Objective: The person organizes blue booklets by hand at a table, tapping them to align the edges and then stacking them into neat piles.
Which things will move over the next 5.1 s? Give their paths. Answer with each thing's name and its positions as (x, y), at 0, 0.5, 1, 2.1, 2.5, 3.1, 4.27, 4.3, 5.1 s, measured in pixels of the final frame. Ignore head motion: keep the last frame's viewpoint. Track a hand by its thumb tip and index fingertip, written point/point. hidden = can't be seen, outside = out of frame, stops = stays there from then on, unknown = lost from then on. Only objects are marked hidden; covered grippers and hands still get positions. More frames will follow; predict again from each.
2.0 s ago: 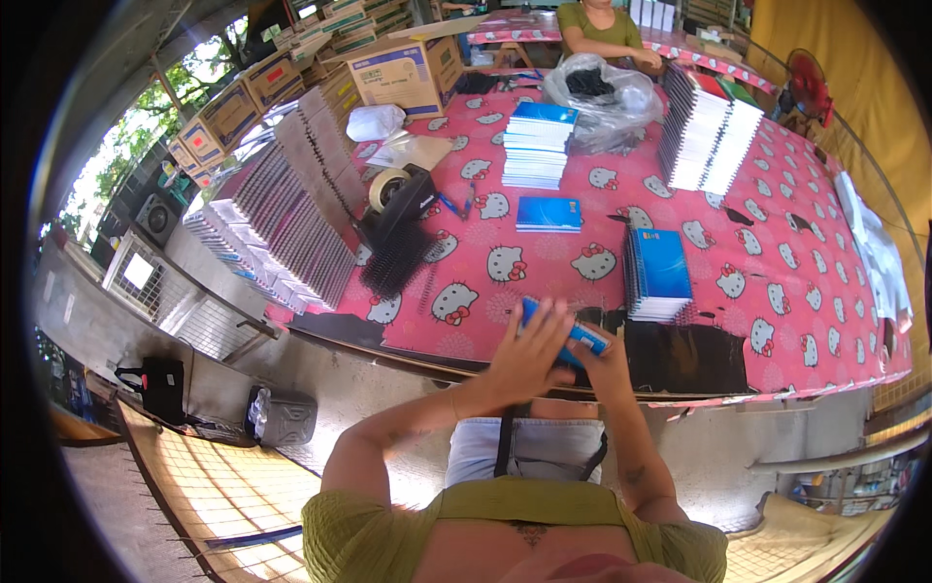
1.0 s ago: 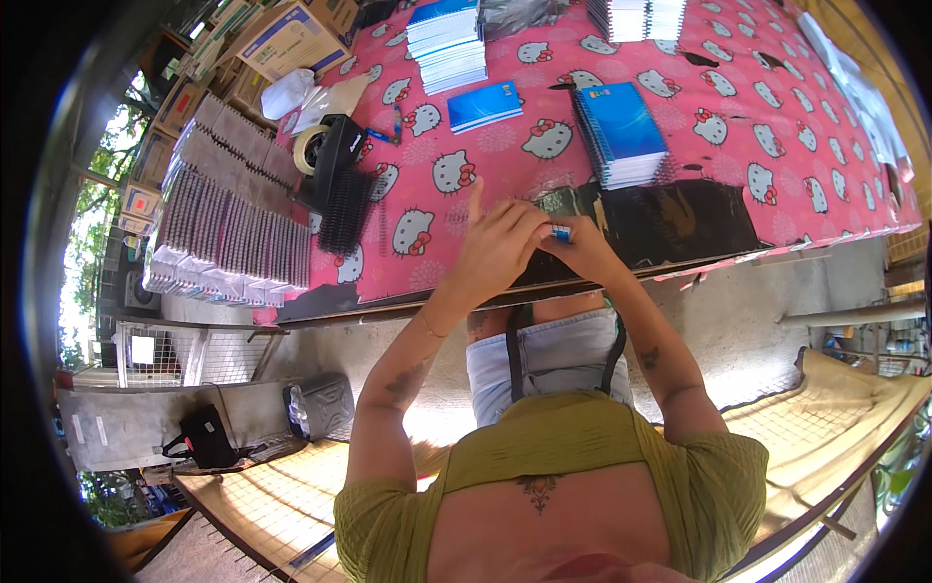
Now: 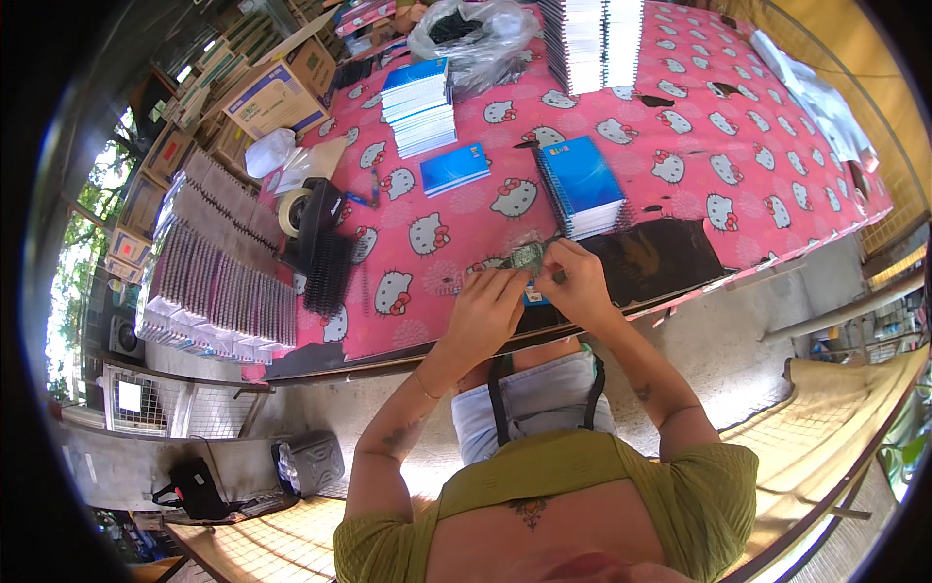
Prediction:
blue spiral booklet: (527, 287) (583, 168) stops
blue spiral booklet: (454, 166) (454, 166) (448, 163) (506, 278) (507, 279) (503, 280) (509, 281) (508, 281) (508, 294)
black spiral coil: hidden hidden hidden (442, 284) (449, 282) (460, 270) (480, 267) (479, 268) hidden
left hand: (519, 290)/(528, 271) (555, 192)/(567, 184) (449, 182)/(454, 169) (443, 281)/(442, 267) (446, 275)/(444, 275) (458, 278)/(458, 267) (475, 290)/(475, 268) (476, 288)/(475, 263) (506, 323)/(467, 269)
right hand: (543, 273)/(547, 267) (613, 208)/(620, 178) (642, 219)/(652, 189) (520, 279)/(510, 263) (521, 281)/(512, 267) (526, 281)/(518, 266) (528, 276)/(522, 263) (529, 276)/(523, 263) (511, 297)/(505, 279)

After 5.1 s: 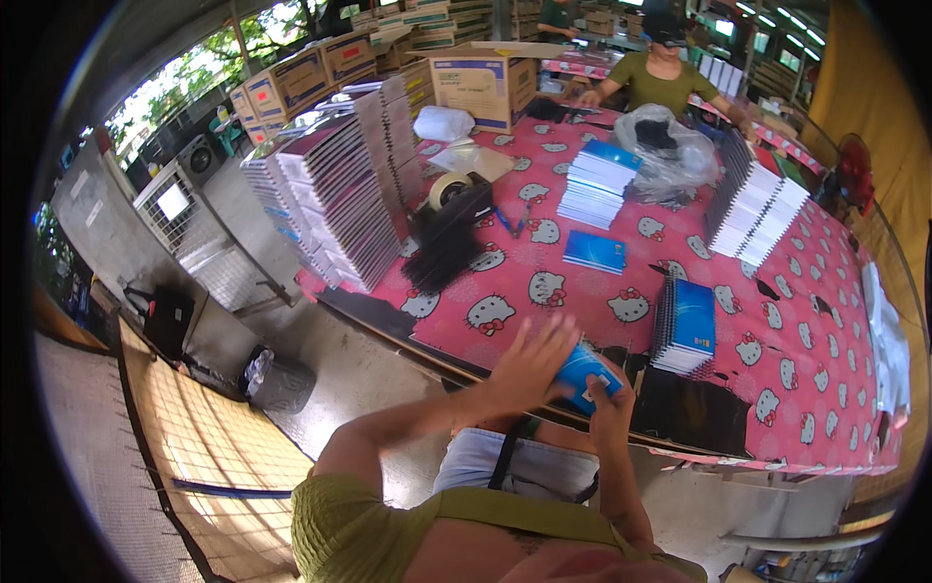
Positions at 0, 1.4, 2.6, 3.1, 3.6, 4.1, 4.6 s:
blue spiral booklet: (585, 376) (585, 374) (585, 373) (663, 333) (698, 313) stops
blue spiral booklet: (596, 251) (596, 251) (596, 251) (596, 251) (596, 251) (605, 295) (595, 362)
left hand: (570, 397)/(573, 337) (594, 404)/(595, 349) (595, 372)/(597, 361) (652, 342)/(655, 315) (676, 266)/(677, 253) (582, 302)/(598, 287) (475, 265)/(471, 258)
right hand: (588, 380)/(589, 363) (589, 382)/(589, 363) (618, 378)/(615, 373) (653, 356)/(678, 326) (723, 322)/(742, 309) (609, 380)/(638, 349) (602, 370)/(610, 350)

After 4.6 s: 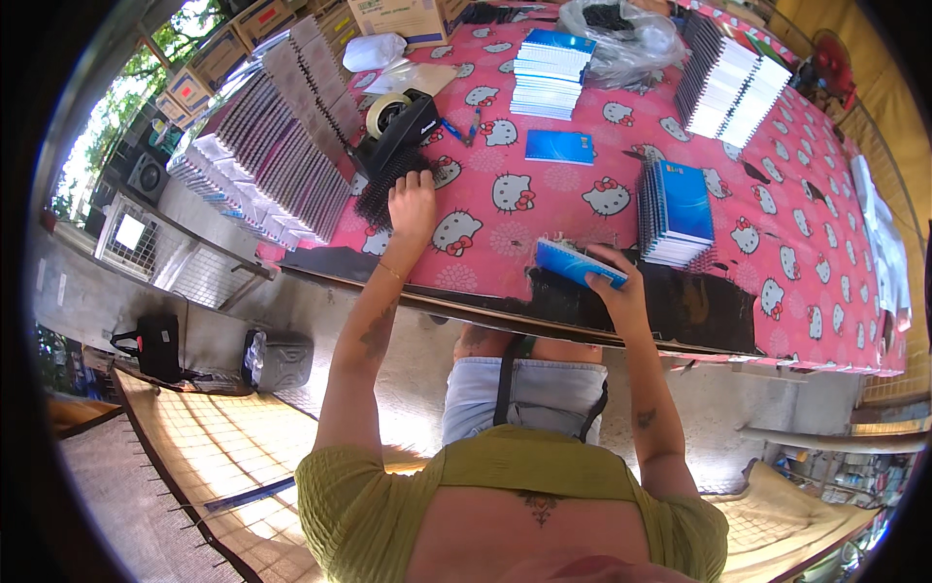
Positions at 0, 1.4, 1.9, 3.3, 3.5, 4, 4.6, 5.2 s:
blue spiral booklet: (578, 265) (577, 279) (581, 283) (571, 280) (565, 278) (580, 284) (677, 170) (683, 199)
black spiral coil: hidden (557, 248) (565, 251) (544, 259) (540, 254) (588, 278) hidden hidden
left hand: (429, 186)/(423, 180) (556, 262)/(556, 228) (570, 299)/(556, 237) (594, 321)/(584, 252) (587, 315)/(585, 264) (583, 285)/(586, 271) (645, 183)/(662, 176) (573, 155)/(579, 142)
right hand: (587, 273)/(592, 251) (590, 287)/(585, 267) (583, 286)/(579, 263) (569, 293)/(566, 273) (565, 290)/(566, 270) (611, 292)/(609, 281) (700, 240)/(724, 218) (724, 267)/(744, 247)

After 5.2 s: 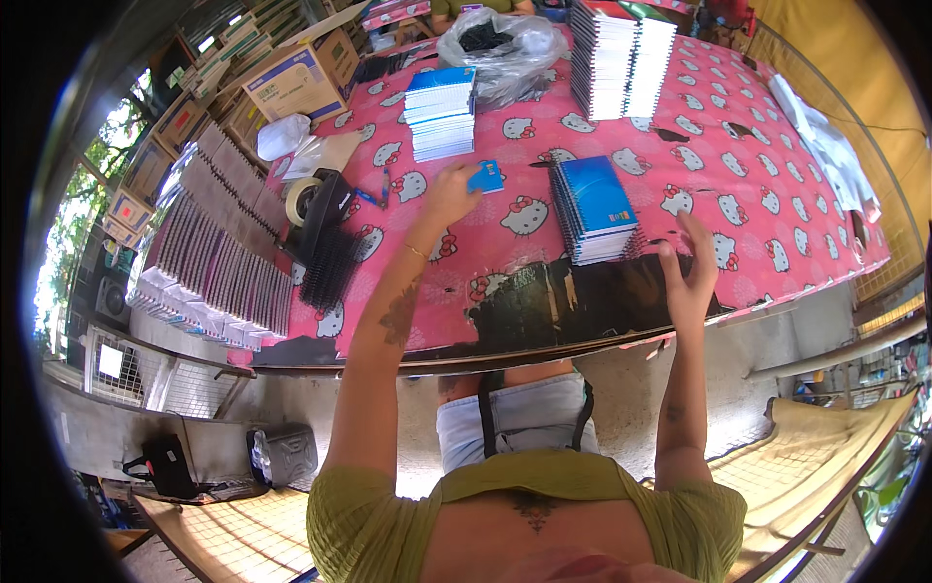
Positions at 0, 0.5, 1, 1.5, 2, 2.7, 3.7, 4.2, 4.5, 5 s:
blue spiral booklet: (475, 178) (485, 319) (496, 288) (491, 288) (489, 290) (492, 297) (502, 309) (511, 306) (512, 310) (504, 306)
black spiral coil: hidden hidden hidden hidden (437, 281) (447, 280) (449, 286) (479, 279) (479, 283) (479, 290)
left hand: (485, 184)/(487, 170) (475, 341)/(487, 321) (472, 291)/(472, 266) (362, 261)/(357, 255) (431, 282)/(431, 271) (443, 289)/(440, 274) (483, 313)/(457, 268) (501, 318)/(472, 270) (511, 319)/(477, 263) (533, 339)/(502, 283)
right hand: (655, 246)/(671, 218) (528, 359)/(520, 326) (521, 288)/(520, 272) (511, 287)/(512, 274) (508, 291)/(503, 277) (512, 295)/(506, 283) (519, 304)/(514, 293) stops

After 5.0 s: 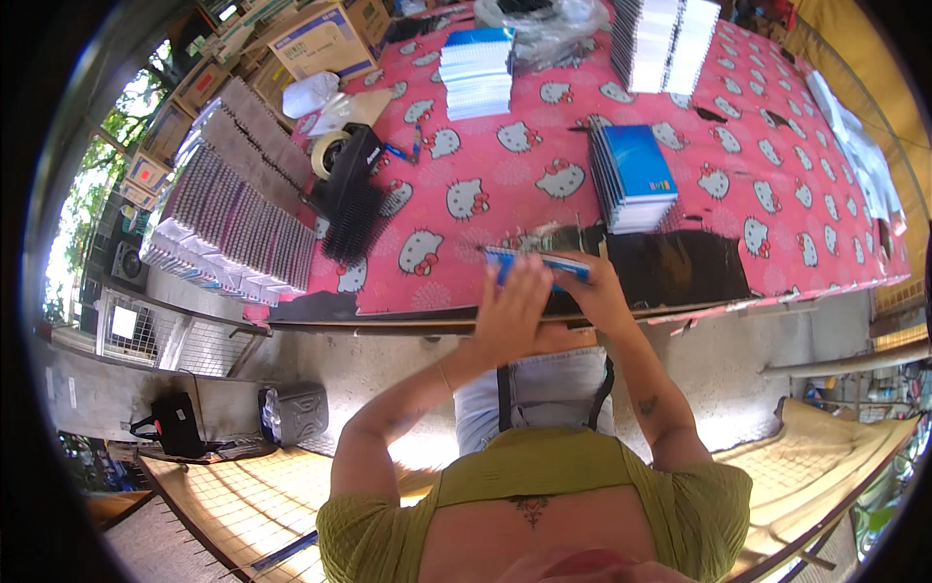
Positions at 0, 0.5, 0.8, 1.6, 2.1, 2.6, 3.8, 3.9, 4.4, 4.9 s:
blue spiral booklet: (536, 268) (525, 275) (522, 272) (542, 274) (567, 243) (649, 155) (633, 154) stops
left hand: (562, 305)/(535, 244) (560, 321)/(539, 269) (566, 317)/(546, 263) (555, 274)/(553, 262) (552, 256)/(557, 231) (640, 130)/(645, 110) (630, 152)/(624, 151) (632, 154)/(624, 151) (496, 124)/(488, 128) (444, 75)/(436, 87)
right hand: (555, 272)/(546, 251) (547, 283)/(536, 260) (546, 281)/(539, 262) (577, 271)/(572, 263) (586, 249)/(597, 224) (661, 155)/(666, 137) (656, 158)/(644, 156) (657, 158)/(643, 159) (551, 150)/(558, 122) (486, 103)/(527, 84)

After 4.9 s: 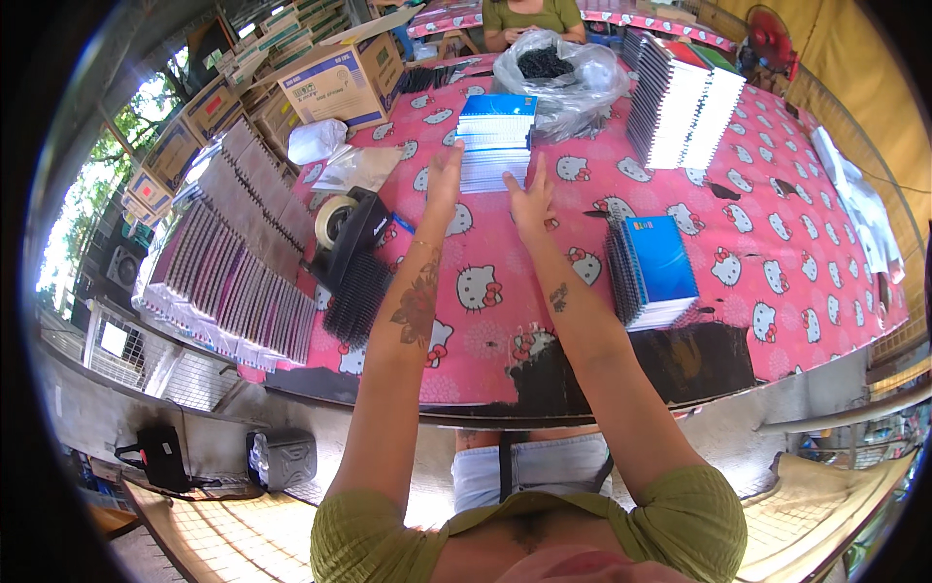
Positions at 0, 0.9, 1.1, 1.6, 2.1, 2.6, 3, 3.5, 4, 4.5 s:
bunch of unbound blue booklets: (498, 109) (483, 114) (478, 116) (447, 128) (472, 220) (485, 253) (488, 270) (479, 245) (485, 254) (492, 264)
bunch of unbound blue booklets: hidden hidden hidden (447, 148) (478, 242) (493, 203) (487, 214) (534, 180) (512, 278) (488, 239)
left hand: (457, 143)/(447, 152) (448, 109)/(449, 115) (445, 109)/(442, 117) (414, 131)/(418, 133) (447, 228)/(449, 227) (464, 253)/(458, 242) (474, 286)/(452, 254) (469, 243)/(445, 231) (489, 273)/(485, 221) (466, 263)/(449, 254)
right hand: (499, 176)/(542, 156) (483, 163)/(511, 131) (480, 165)/(505, 132) (496, 157)/(531, 135) (516, 193)/(504, 195) (530, 200)/(520, 196) (529, 204)/(519, 206) (582, 181)/(569, 182) (508, 249)/(506, 221) (526, 225)/(533, 207)

